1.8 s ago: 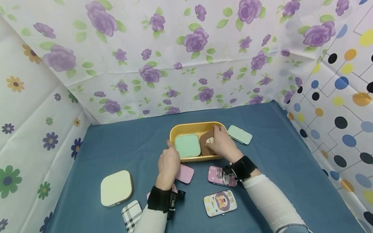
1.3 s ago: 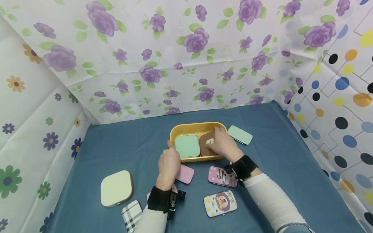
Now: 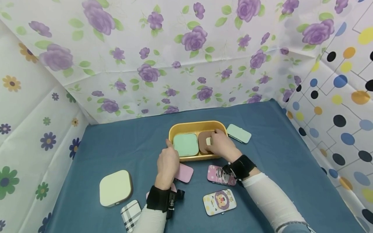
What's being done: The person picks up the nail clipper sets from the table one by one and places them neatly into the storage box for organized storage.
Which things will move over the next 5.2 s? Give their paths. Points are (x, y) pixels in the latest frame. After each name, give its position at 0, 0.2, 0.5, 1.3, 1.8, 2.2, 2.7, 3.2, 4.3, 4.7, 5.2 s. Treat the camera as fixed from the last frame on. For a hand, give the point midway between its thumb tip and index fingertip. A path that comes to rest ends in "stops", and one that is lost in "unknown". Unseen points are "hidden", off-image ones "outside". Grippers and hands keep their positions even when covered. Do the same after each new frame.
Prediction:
left hand: (169, 143) (169, 143) (169, 143) (169, 143) (169, 143) (169, 143) (169, 143) (169, 143) (169, 142) (147, 139) (125, 152)
right hand: (206, 141) (205, 140) (205, 139) (205, 144) (207, 137) (217, 129) (228, 135) (225, 141) stops

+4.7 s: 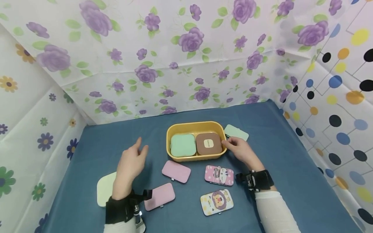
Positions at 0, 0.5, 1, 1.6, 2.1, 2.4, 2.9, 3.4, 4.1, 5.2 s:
cream square case: (109, 188) (109, 188) (109, 188) (109, 188) (115, 187) (116, 188) (118, 187) (118, 187) (119, 185) (124, 170)
left hand: (144, 140) (122, 152) (97, 169) (107, 182) (108, 183) (108, 182) (107, 179) (106, 179) (110, 176) (113, 161)

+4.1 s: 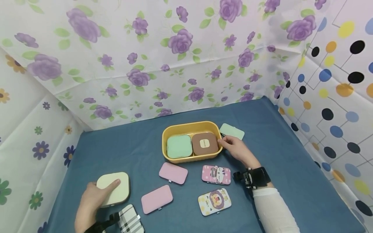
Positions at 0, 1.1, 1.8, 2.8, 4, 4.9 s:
cream square case: (113, 189) (118, 174) (139, 158) (169, 147) (189, 141) (200, 139)
left hand: (107, 181) (109, 166) (135, 150) (163, 141) (182, 135) (192, 133)

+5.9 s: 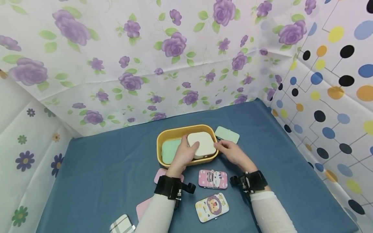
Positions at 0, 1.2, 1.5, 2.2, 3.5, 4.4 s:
left hand: (191, 136) (192, 139) (191, 139) (191, 139) (185, 136) (143, 153)

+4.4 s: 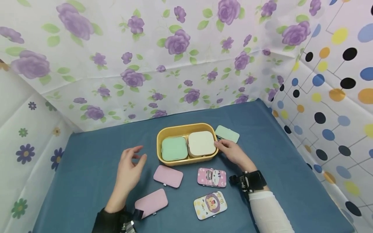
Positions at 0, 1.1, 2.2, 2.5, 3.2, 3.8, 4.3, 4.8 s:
black and white plaid case: (122, 222) (122, 222) (121, 221) (121, 223) (117, 223) (116, 222) (127, 199) (141, 181)
left hand: (144, 150) (137, 199) (122, 214) (123, 218) (118, 221) (117, 220) (129, 194) (143, 178)

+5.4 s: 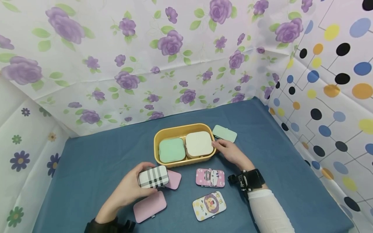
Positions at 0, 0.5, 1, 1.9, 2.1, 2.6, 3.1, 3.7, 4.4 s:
black and white plaid case: (154, 177) (160, 164) (167, 157) (171, 147) (172, 147) (171, 145) (171, 143) (172, 140) (173, 140)
left hand: (154, 176) (161, 163) (167, 155) (171, 146) (172, 146) (171, 145) (171, 142) stops

